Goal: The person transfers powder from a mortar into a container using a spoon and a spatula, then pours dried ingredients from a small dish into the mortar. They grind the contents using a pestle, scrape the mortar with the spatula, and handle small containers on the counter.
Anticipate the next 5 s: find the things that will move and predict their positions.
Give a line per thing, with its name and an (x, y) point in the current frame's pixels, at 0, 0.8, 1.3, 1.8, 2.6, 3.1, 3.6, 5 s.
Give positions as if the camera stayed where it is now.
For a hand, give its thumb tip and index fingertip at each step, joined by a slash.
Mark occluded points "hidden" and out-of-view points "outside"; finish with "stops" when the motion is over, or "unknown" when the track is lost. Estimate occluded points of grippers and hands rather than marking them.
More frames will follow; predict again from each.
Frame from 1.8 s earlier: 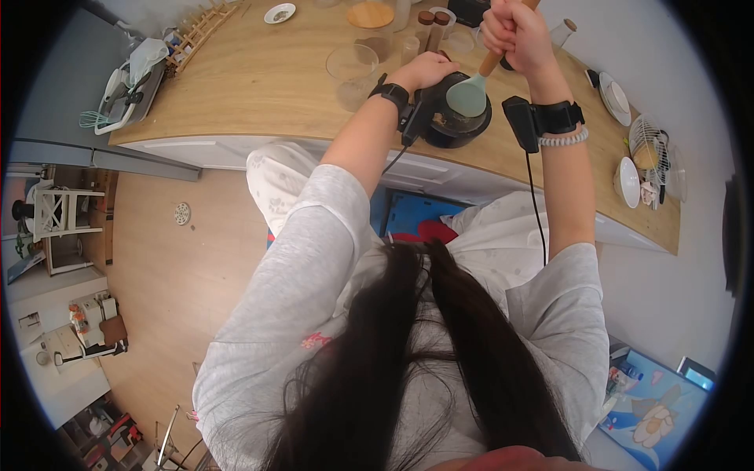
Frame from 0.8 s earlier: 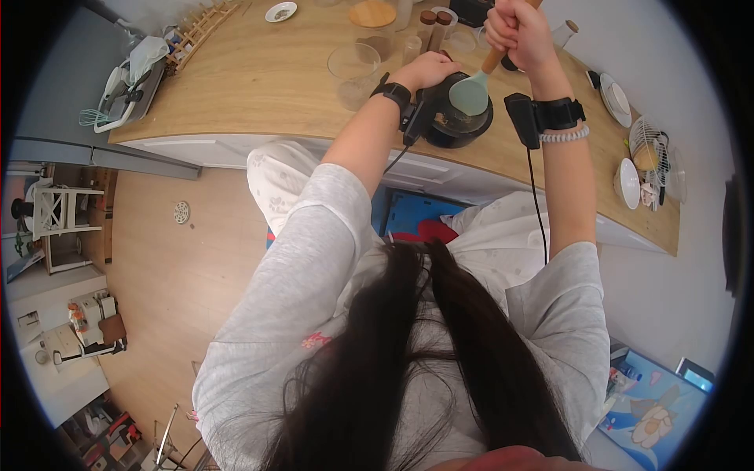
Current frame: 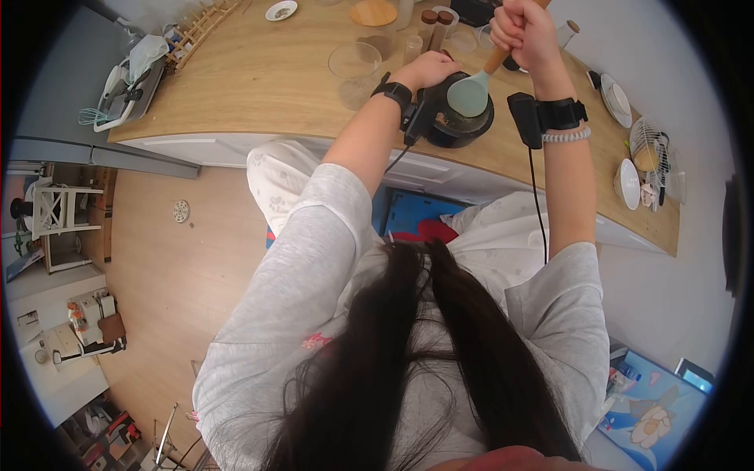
mint green spatula with wooden handle: (485, 74) (488, 73) (489, 72) (492, 72) (493, 76) (498, 78) (494, 89) (487, 111)
right hand: (509, 4)/(520, 23) (515, 3)/(524, 24) (516, 5)/(524, 24) (525, 3)/(530, 22) (524, 11)/(532, 31) (546, 27)/(556, 47) (541, 44)/(553, 65) (542, 86)/(541, 105)

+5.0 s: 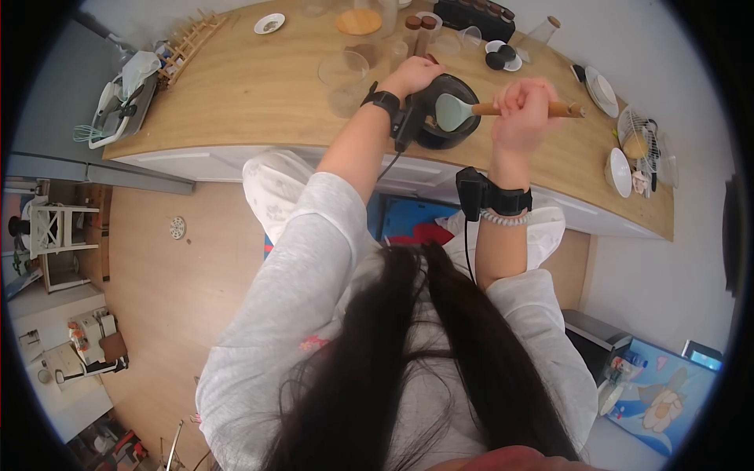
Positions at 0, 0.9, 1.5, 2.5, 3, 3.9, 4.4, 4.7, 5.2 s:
mint green spatula with wooden handle: (472, 110) (482, 90) (480, 84) (467, 86) (468, 80) (482, 83) stops
right hand: (524, 81)/(523, 100) (532, 30)/(533, 50) (526, 15)/(528, 44) (474, 47)/(485, 75) (477, 59)/(487, 83) (498, 62)/(503, 88) (488, 67)/(495, 88) stops

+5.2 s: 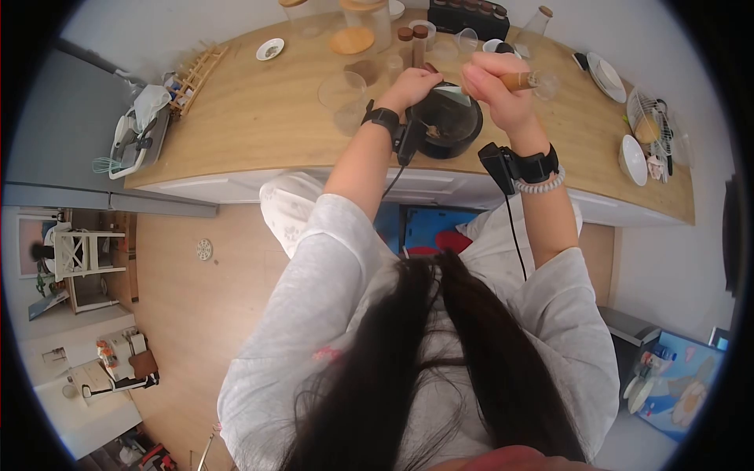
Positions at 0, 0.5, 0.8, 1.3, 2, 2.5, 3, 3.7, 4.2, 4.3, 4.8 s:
right hand: (468, 71)/(481, 89) (468, 73)/(486, 92) (480, 68)/(494, 91) (483, 67)/(499, 91) (510, 65)/(516, 92) (518, 73)/(524, 99) (512, 74)/(521, 100) (496, 55)/(510, 83) (483, 49)/(500, 76) (484, 45)/(499, 73) (473, 36)/(492, 63)

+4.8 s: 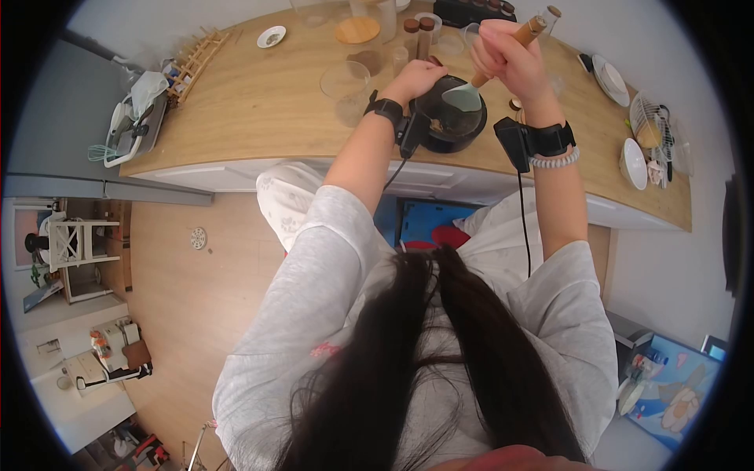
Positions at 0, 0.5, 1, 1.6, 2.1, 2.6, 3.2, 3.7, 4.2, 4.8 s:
mint green spatula with wooden handle: (472, 85) (473, 78) (478, 78) (479, 77) (474, 79) (470, 81) (488, 71) (478, 75) (490, 91) (509, 104)
right hand: (486, 31)/(503, 59) (483, 2)/(502, 35) outside/(496, 16) outside/(490, 11) outside/(484, 17) outside/(488, 17) outside/(499, 3) outside/(490, 7) (538, 27)/(533, 42) (572, 67)/(555, 94)

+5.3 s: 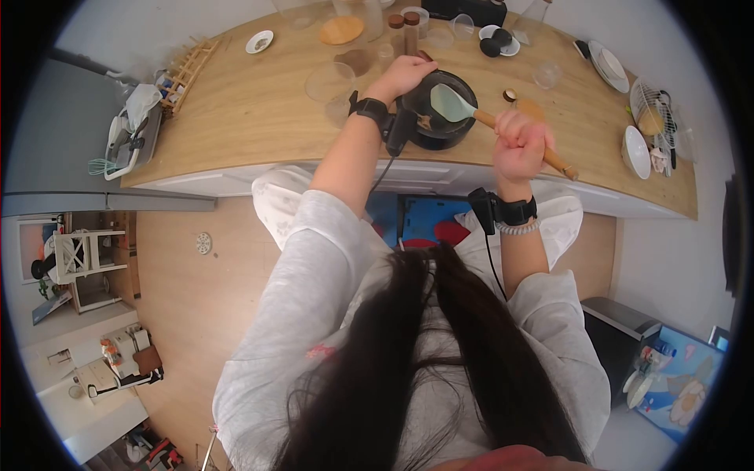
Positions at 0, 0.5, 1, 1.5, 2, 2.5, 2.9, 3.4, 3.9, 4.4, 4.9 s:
mint green spatula with wooden handle: (476, 114) (492, 98) (484, 101) (484, 101) (474, 82) (460, 71) (451, 65) (467, 68) (485, 66) (461, 66) (456, 66)
right hand: (539, 126)/(524, 144) (583, 93)/(567, 117) (551, 119)/(540, 134) (555, 121)/(550, 129) (547, 65)/(543, 76) (519, 31)/(517, 44) (498, 10)/(499, 27) (533, 19)/(528, 35) (536, 10)/(539, 37) outside/(498, 20) outside/(492, 17)

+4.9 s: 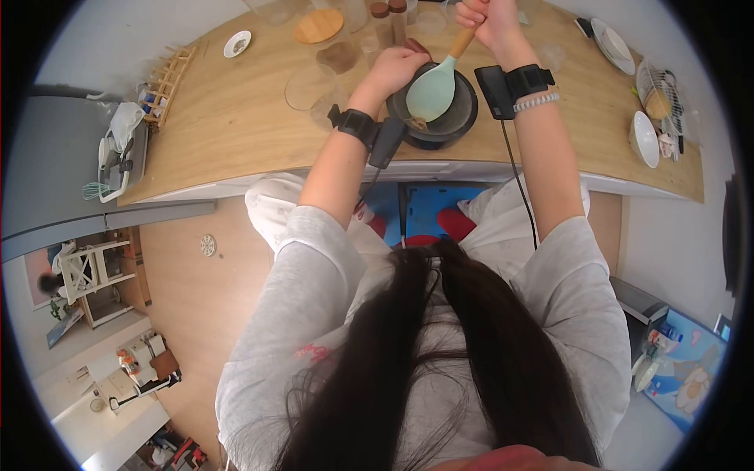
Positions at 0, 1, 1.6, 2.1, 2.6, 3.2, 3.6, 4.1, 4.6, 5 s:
right hand: outside/(490, 1) outside/(475, 0) outside/(473, 1) outside/(472, 3) outside/(471, 6) outside/(474, 9) stops

